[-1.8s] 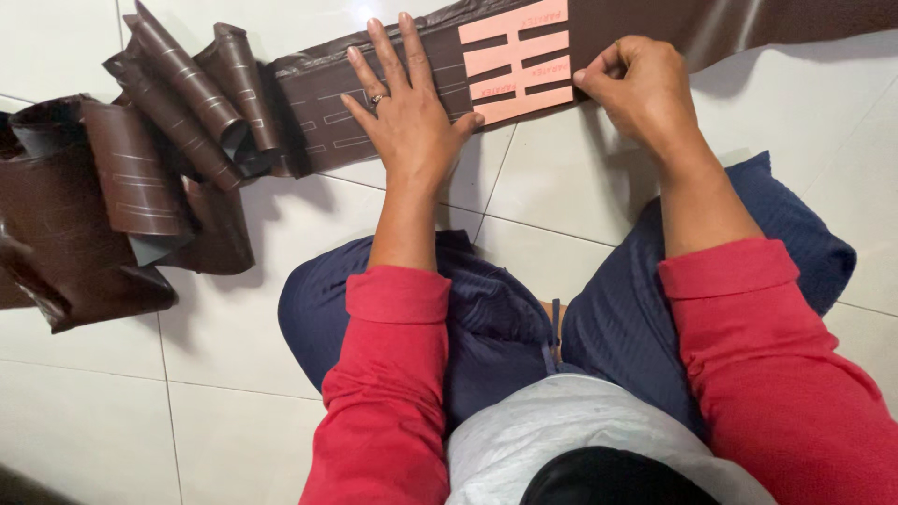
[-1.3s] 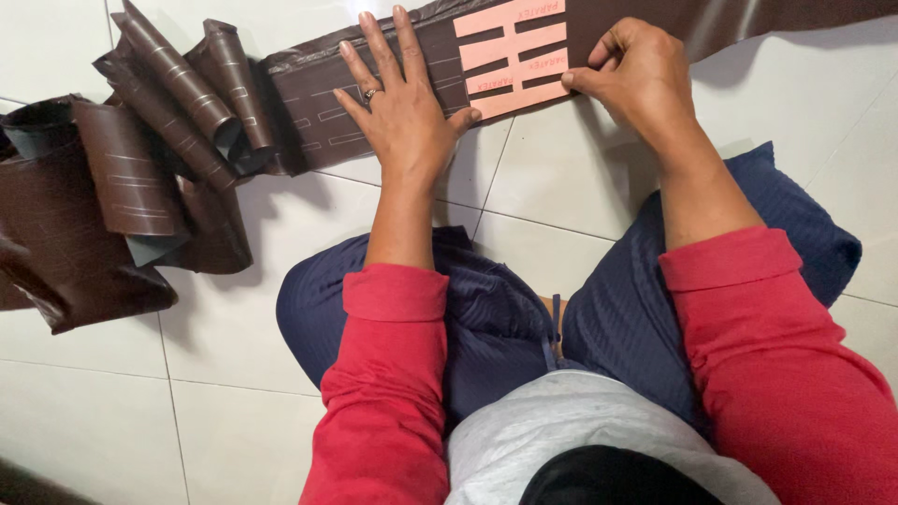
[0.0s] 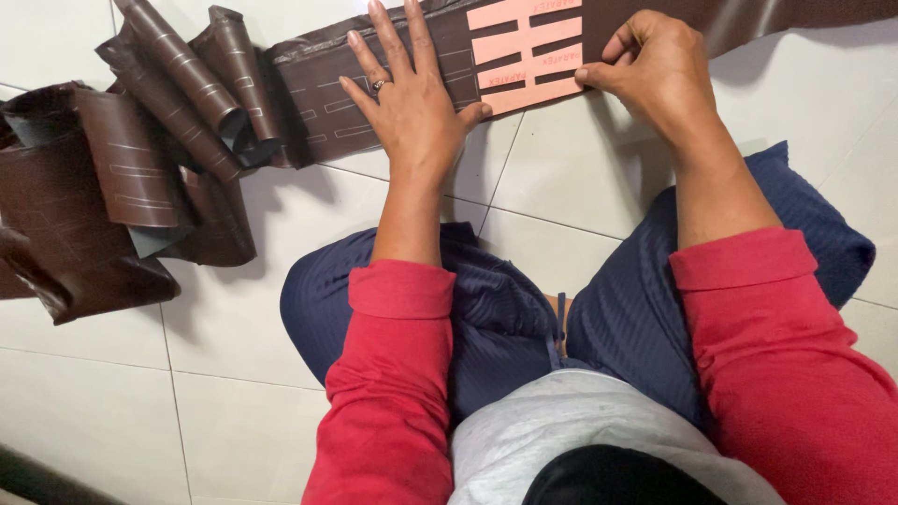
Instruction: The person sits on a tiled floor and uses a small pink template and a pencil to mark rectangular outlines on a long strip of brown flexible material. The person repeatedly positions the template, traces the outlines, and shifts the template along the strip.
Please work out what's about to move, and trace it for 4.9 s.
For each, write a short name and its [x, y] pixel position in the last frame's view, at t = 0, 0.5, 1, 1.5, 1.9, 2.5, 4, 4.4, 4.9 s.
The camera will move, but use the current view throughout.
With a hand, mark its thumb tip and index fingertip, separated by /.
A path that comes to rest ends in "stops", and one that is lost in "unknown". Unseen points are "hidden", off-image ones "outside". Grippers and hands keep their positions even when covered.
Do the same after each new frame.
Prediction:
left hand: [486, 112]/outside [485, 111]/outside [484, 111]/outside [489, 107]/outside [589, 189]/[587, 98] [563, 169]/[570, 93] [562, 163]/[553, 107] stops
right hand: [586, 74]/[617, 63] [584, 70]/[616, 61] [584, 70]/[618, 60] [584, 70]/[618, 59] [586, 66]/[622, 56] [587, 66]/[618, 55] [512, 76]/[512, 74] stops

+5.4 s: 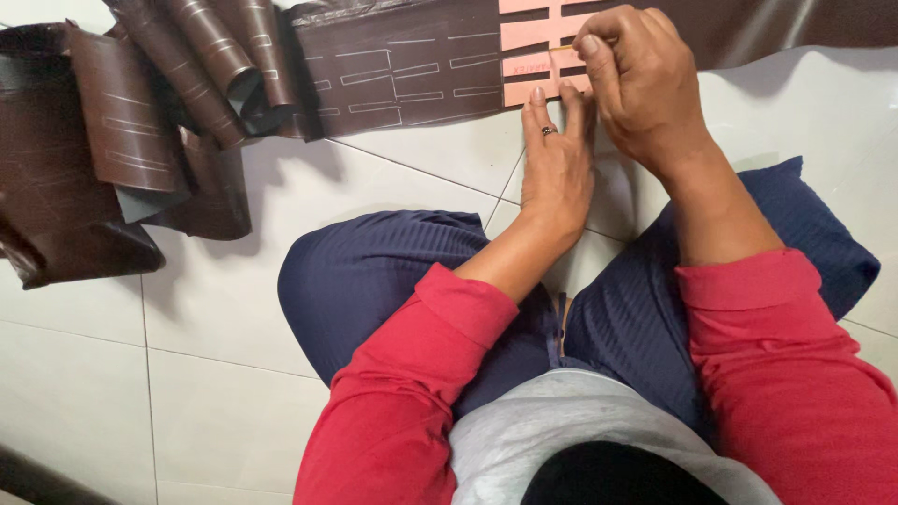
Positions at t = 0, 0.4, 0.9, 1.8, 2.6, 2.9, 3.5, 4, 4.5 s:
thin pencil: [572, 46] [554, 46] [531, 29] [594, 19] [643, 23] [643, 34] [590, 53] [644, 47] [635, 72]
left hand: [579, 154]/[578, 96] [578, 161]/[574, 109] [581, 172]/[572, 121] [584, 159]/[586, 91] [591, 175]/[589, 94] [591, 177]/[588, 94] [576, 158]/[581, 98] [585, 159]/[585, 93] [580, 151]/[583, 93]
right hand: [588, 43]/[591, 49] [576, 46]/[576, 48] [556, 39]/[551, 45] [624, 19]/[611, 24] [675, 17]/[655, 31] [671, 24]/[656, 37] [604, 55]/[603, 59] [667, 46]/[656, 55] [649, 64]/[649, 69]

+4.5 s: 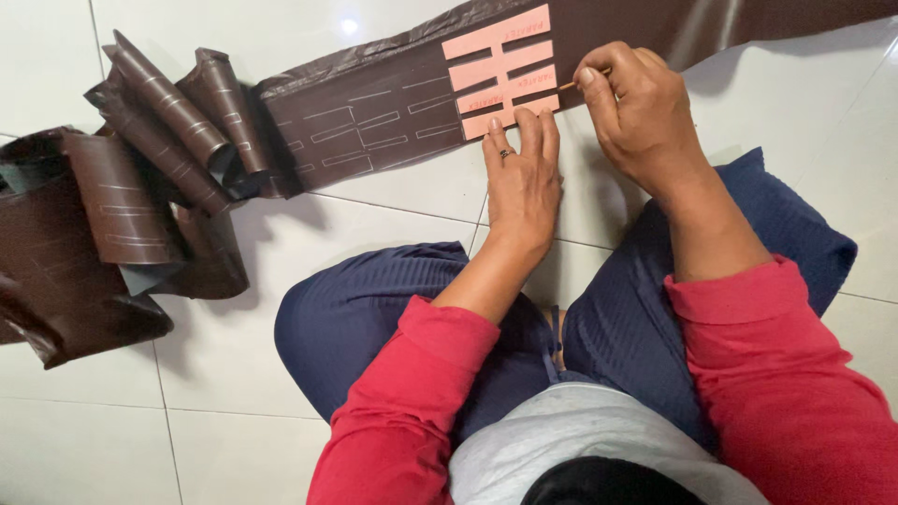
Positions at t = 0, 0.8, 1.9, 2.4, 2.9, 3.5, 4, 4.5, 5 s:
pink slotted template: [501, 74] [500, 73] [501, 72] [505, 70] [507, 69] [504, 74] [502, 63] [514, 59] [511, 60]
thin pencil: [578, 83] [533, 96] [573, 104] [524, 99] [483, 112] [518, 104] [598, 102] [505, 148] [565, 111]
left hand: [548, 160]/[541, 107] [542, 167]/[542, 110] [549, 162]/[532, 102] [542, 173]/[538, 120] [548, 182]/[539, 128] [544, 174]/[539, 123] [525, 111]/[524, 119] [528, 87]/[527, 86] [526, 92]/[527, 90]
right hand: [590, 74]/[591, 78] [538, 95]/[542, 94] [583, 88]/[586, 87] [534, 102]/[538, 97] [498, 118]/[497, 108] [527, 101]/[532, 97] [613, 97]/[604, 91] [521, 159]/[508, 148] [581, 110]/[575, 109]

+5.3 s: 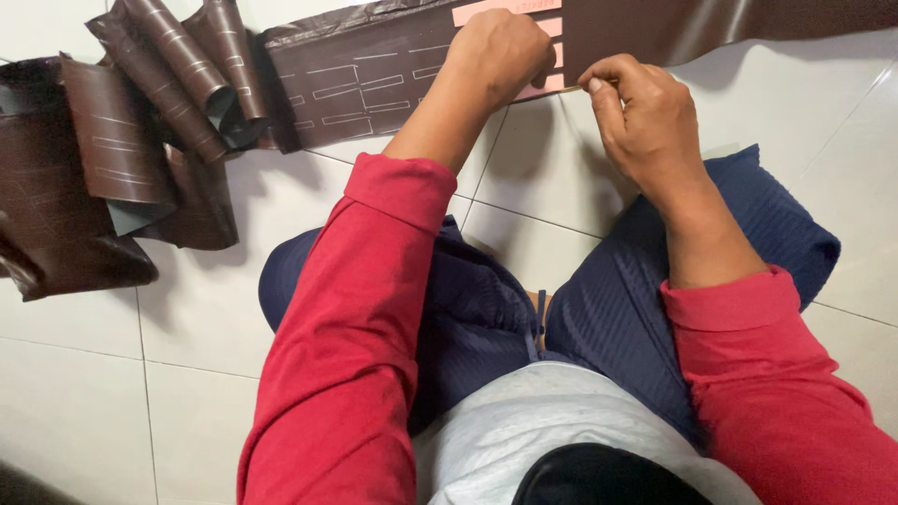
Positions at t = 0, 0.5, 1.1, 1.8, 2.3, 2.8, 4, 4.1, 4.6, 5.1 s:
pink slotted template: [516, 41] [509, 36] [511, 45] [507, 68] [506, 83] [509, 100] [495, 103] [492, 99] outside outside
long brown leather-like strip: [361, 80] [361, 80] [357, 74] [358, 83] [358, 83] [365, 105] [357, 94] [357, 87] outside outside
left hand: [529, 73]/[531, 73] [519, 88]/[533, 69] [519, 75]/outside [514, 93]/[490, 26] [513, 106]/[493, 44] [516, 115]/[499, 55] [500, 126]/[483, 65] [500, 119]/[480, 58] outside outside
right hand: [596, 81]/[593, 80] [586, 45]/[601, 18] outside outside outside outside outside outside outside outside

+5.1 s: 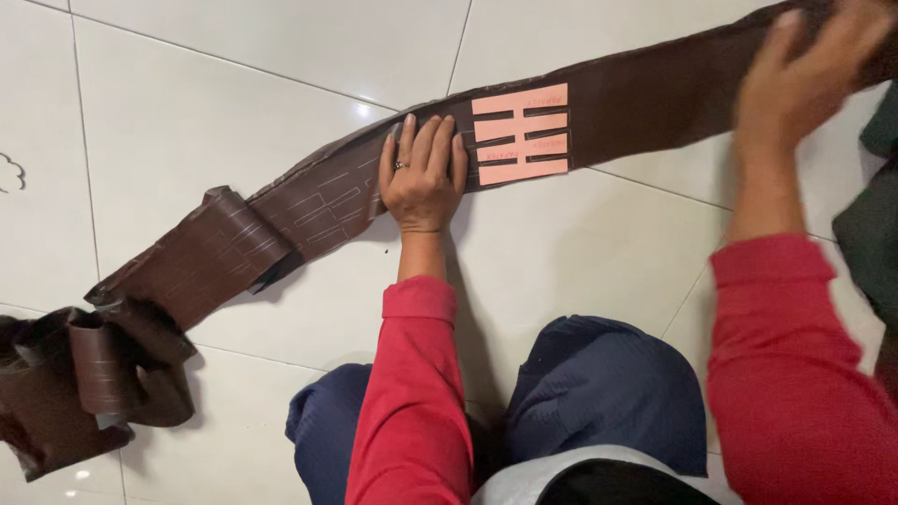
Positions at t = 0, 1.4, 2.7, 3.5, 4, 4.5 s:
pink slotted template: [521, 135] [485, 169] [507, 182] [484, 226] [495, 199] [485, 202]
long brown leather-like strip: [337, 199] [367, 172] [367, 187] [359, 229] [356, 223] [360, 220]
left hand: [452, 134]/[446, 119] [336, 189]/[319, 168] [454, 237]/[442, 200] [447, 230]/[440, 224] [436, 221]/[431, 211] [435, 228]/[422, 226]
right hand: [721, 33]/[752, 12] [529, 142]/[534, 131] [527, 215]/[549, 128] [518, 199]/[520, 182] [525, 193]/[534, 141] [520, 189]/[531, 140]

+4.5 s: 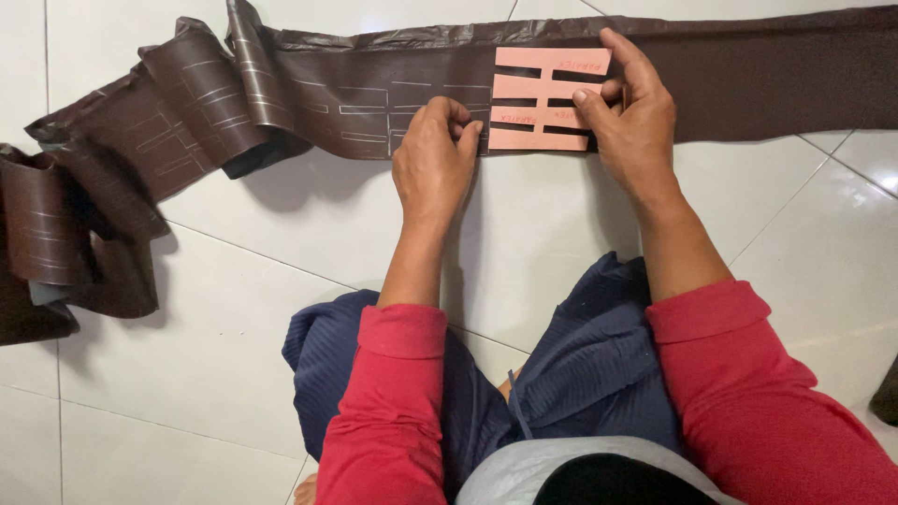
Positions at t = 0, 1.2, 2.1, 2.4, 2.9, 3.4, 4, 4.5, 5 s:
left hand: [476, 125]/[461, 121] [492, 140]/[459, 126] [483, 128]/[462, 123] [490, 137]/[462, 124] [495, 143]/[464, 127] [496, 142]/[463, 126] [496, 143]/[464, 124] [545, 163]/[545, 135] [600, 212]/[590, 135]
right hand: [582, 95]/[610, 32] [593, 106]/[624, 42] [595, 102]/[627, 44] [598, 103]/[630, 44] [597, 104]/[627, 41] [597, 104]/[627, 42] [599, 106]/[628, 41] [599, 105]/[630, 40] [604, 91]/[632, 40]

